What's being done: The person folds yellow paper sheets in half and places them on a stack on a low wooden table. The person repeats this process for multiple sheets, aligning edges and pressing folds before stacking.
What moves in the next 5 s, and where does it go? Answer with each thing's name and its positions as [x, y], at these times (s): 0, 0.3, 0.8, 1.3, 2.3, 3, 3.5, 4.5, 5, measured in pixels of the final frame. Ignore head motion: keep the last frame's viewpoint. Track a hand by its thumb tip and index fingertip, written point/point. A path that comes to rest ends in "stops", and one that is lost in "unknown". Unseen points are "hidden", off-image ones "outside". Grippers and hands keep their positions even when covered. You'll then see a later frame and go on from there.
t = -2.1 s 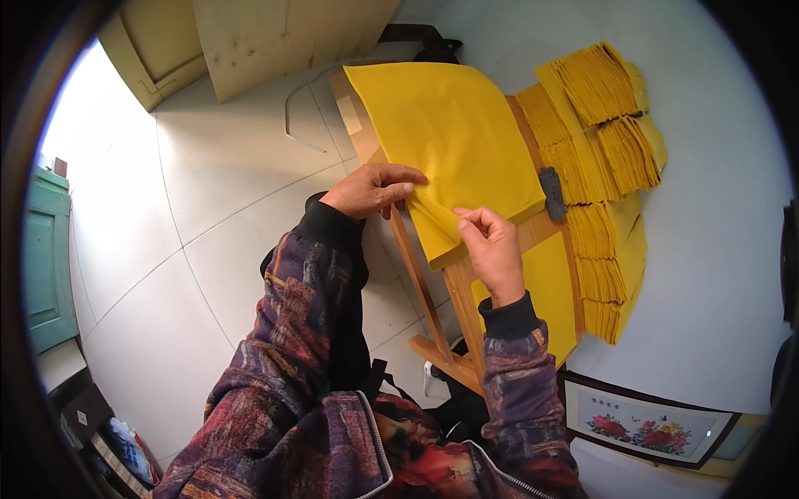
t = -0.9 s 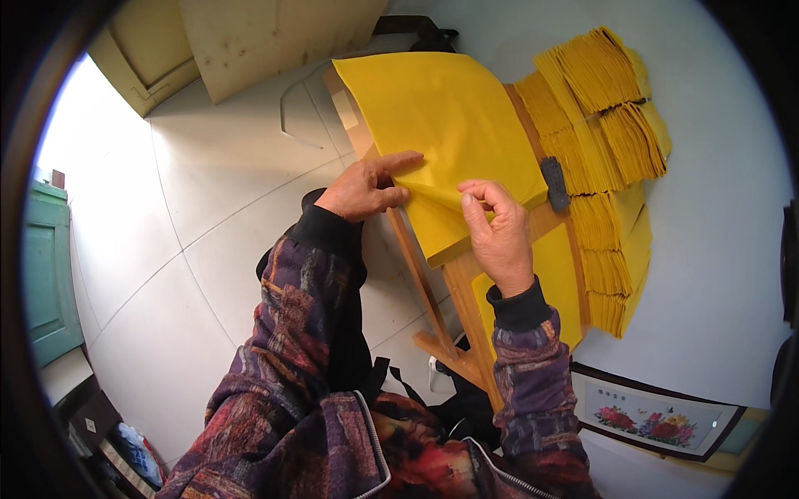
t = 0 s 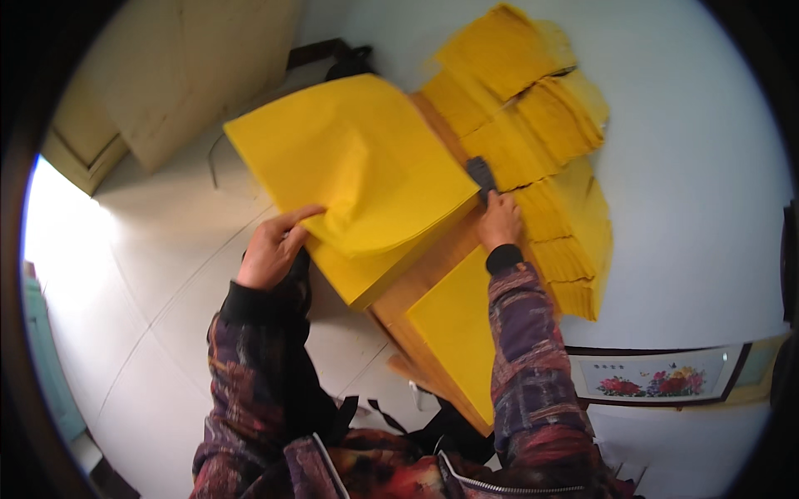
bunch of yellow paper sheets: [352, 165] [348, 166] [344, 167] [339, 163] [333, 168] [346, 161] stops
left hand: [307, 223]/[316, 213] [308, 223]/[324, 212] [315, 223]/[327, 207] [319, 214]/[329, 205] [324, 231]/[335, 210] [322, 215]/[332, 210] stops
right hand: [488, 212]/[491, 196] [484, 208]/[487, 201] [360, 305]/[362, 277] [369, 281]/[369, 275] [382, 237]/[386, 236] [365, 289]/[367, 279] [373, 282]/[374, 280] [378, 268]/[383, 269] [374, 271]/[383, 267]

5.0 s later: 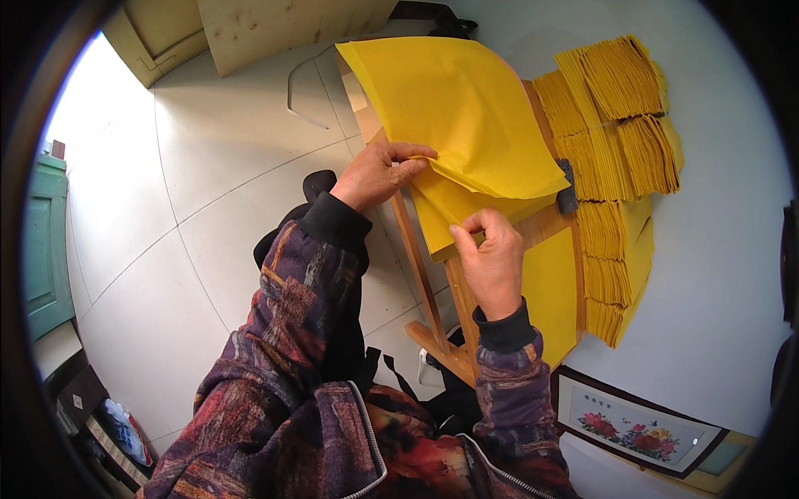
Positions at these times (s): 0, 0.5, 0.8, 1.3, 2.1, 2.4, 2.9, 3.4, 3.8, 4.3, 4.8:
left hand: [423, 162]/[429, 160] [423, 162]/[428, 161] [418, 162]/[428, 160] [420, 163]/[430, 160] [405, 166]/[418, 161] [405, 163]/[417, 160] [419, 160]/[428, 158] [422, 161]/[428, 159] stops
right hand: [458, 228]/[469, 228] [468, 233]/[476, 228] [464, 228]/[478, 231] [462, 231]/[467, 221] [550, 220]/[562, 204] [562, 206]/[564, 201] [450, 252]/[457, 235] [458, 238]/[461, 233] [460, 234]/[465, 228] [466, 223]/[478, 222] [500, 200]/[508, 200]

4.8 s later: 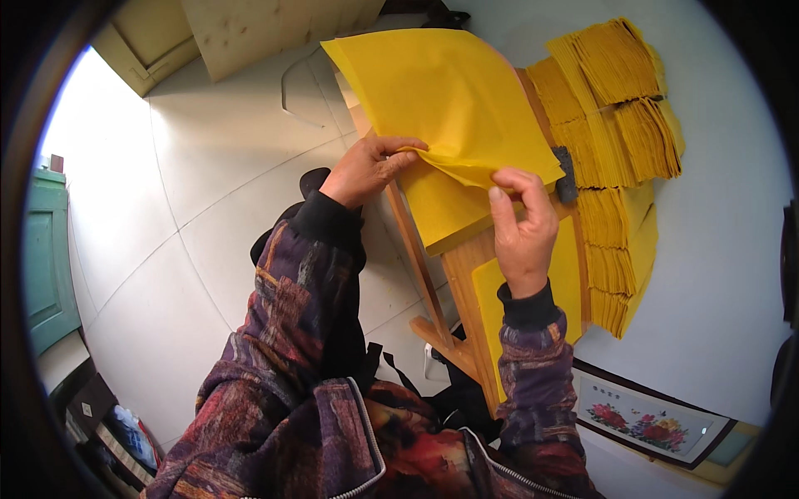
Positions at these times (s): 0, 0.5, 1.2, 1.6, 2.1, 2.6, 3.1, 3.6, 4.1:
right hand: [495, 190]/[503, 189] [454, 237]/[450, 220] [460, 235]/[459, 229] [458, 234]/[459, 229] [477, 210]/[480, 209] [469, 203]/[471, 197] [468, 199]/[480, 199] [476, 178]/[486, 181] [489, 180]/[489, 176]

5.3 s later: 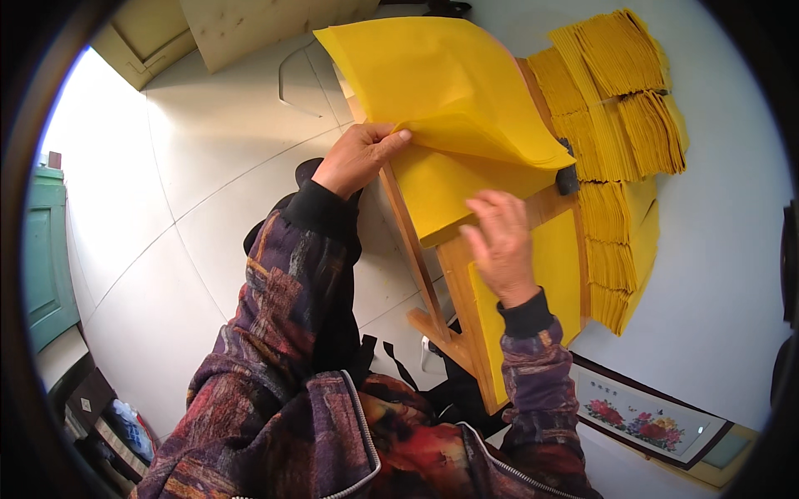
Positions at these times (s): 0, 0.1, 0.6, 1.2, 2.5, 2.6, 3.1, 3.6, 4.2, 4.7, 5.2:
right hand: [470, 231]/[473, 207] [448, 231]/[442, 206] [454, 219]/[453, 213] [457, 206]/[460, 207] [431, 237]/[443, 210] [435, 239]/[446, 215] [446, 241]/[453, 230] [446, 239]/[454, 236] [491, 232]/[494, 225] [551, 205]/[563, 192] [543, 203]/[547, 201]

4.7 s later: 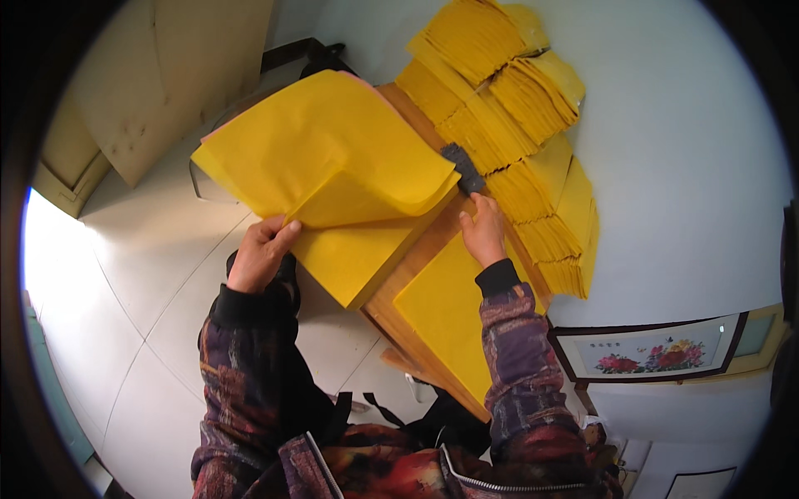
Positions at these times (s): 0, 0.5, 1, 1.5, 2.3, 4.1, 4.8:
left hand: [298, 223]/[303, 232] [303, 218]/[311, 224] [306, 214]/[317, 217] stops
right hand: [463, 211]/[471, 193] [453, 213]/[457, 209] [355, 296]/[362, 279] [364, 283]/[366, 276] [370, 269]/[373, 272] [351, 256]/[363, 255] [367, 265]/[367, 246]

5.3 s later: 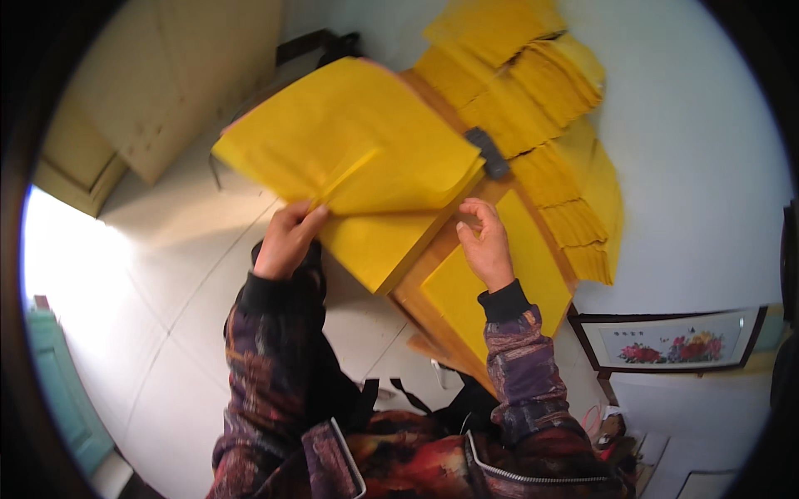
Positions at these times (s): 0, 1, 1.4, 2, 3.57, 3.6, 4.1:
bunch of yellow paper sheets: [347, 141] [326, 149] [330, 152] [342, 150] [365, 136] [364, 136] [357, 145]
left hand: [325, 207]/[330, 218] [356, 215]/[358, 205] [355, 214]/[356, 206] [340, 210]/[347, 216] [325, 199]/[329, 212] [323, 199]/[327, 212] [316, 203]/[322, 211]
right hand: [461, 226]/[463, 210] [273, 104]/[296, 110] [279, 103]/[308, 107] [318, 71]/[331, 71] [462, 256]/[466, 248] [470, 246]/[474, 236] [493, 171]/[494, 167]

